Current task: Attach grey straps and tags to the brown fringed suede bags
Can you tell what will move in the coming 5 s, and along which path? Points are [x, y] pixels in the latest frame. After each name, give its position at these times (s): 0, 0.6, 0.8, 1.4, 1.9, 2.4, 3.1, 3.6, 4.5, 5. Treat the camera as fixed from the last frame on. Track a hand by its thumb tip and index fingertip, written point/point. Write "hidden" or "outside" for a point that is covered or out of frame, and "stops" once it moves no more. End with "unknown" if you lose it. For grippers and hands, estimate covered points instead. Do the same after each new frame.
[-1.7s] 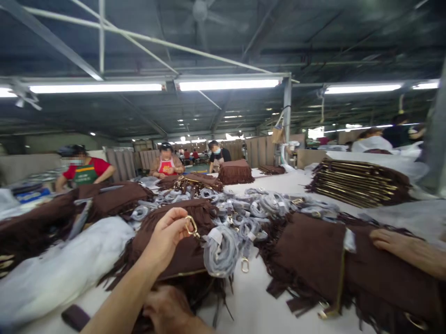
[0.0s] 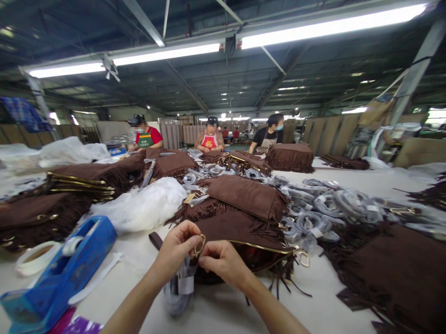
brown fringed suede bag: [237, 239] [238, 239] [237, 239] [239, 238] [242, 237] [232, 238] [232, 238] [232, 238] [232, 238] [223, 247]
coiled grey strap with gold clasp: [180, 288] [181, 290] [180, 291] [177, 281] [177, 292] [181, 292] [177, 286] [176, 290] [170, 292] [171, 277]
left hand: [203, 237]/[198, 238] [201, 245]/[201, 237] [197, 254]/[198, 259] [190, 228]/[191, 238] [211, 250]/[213, 259] [211, 246]/[205, 257] [205, 241]/[202, 240] [206, 243]/[197, 246] [195, 234]/[196, 234] [186, 245]/[193, 245]
right hand: [202, 261]/[203, 270] [199, 259]/[207, 259] [199, 260]/[206, 260] [213, 229]/[213, 236] [213, 228]/[209, 238] [221, 219]/[215, 221] [209, 231]/[209, 237] [203, 238]/[203, 244] [200, 256]/[197, 263] [155, 312]/[157, 302]

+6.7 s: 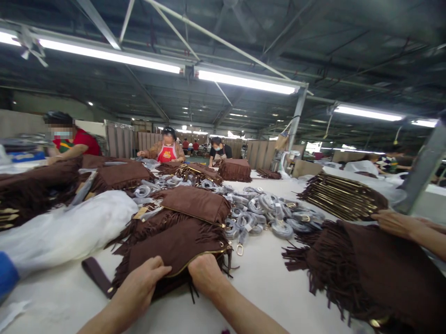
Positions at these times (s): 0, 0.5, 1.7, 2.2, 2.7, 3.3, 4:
brown fringed suede bag: [174, 252] [174, 260] [180, 259] [136, 198] outside stops
brown fringed suede bag: [195, 204] [195, 204] [195, 204] [195, 204] [190, 203] [190, 231] [202, 246]
left hand: [156, 276]/[174, 274] [204, 300]/[211, 302] [114, 305]/[128, 269] [75, 186]/[89, 186] [103, 214]/[110, 215] [153, 241]/[161, 220] [168, 281]/[176, 275]
right hand: [191, 266]/[187, 271] [231, 251]/[224, 251] [226, 258]/[227, 257] unknown

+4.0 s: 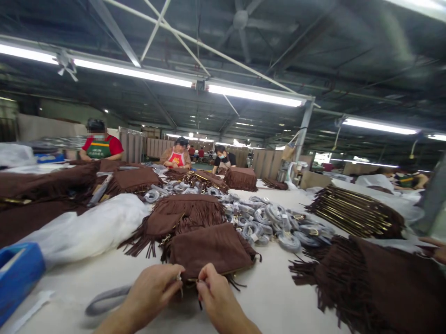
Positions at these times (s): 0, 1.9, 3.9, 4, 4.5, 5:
brown fringed suede bag: [210, 250] [189, 261] [189, 261] [189, 261] [192, 261] [199, 258]
small clear plastic strip: hidden [65, 308] [214, 302] [226, 324] [260, 319] hidden
left hand: [179, 281]/[185, 277] [140, 308]/[148, 307] [224, 304]/outside [240, 321]/outside [182, 274]/[181, 281] [189, 240]/[187, 249]
right hand: [202, 281]/[201, 281] [94, 303]/[91, 296] unknown

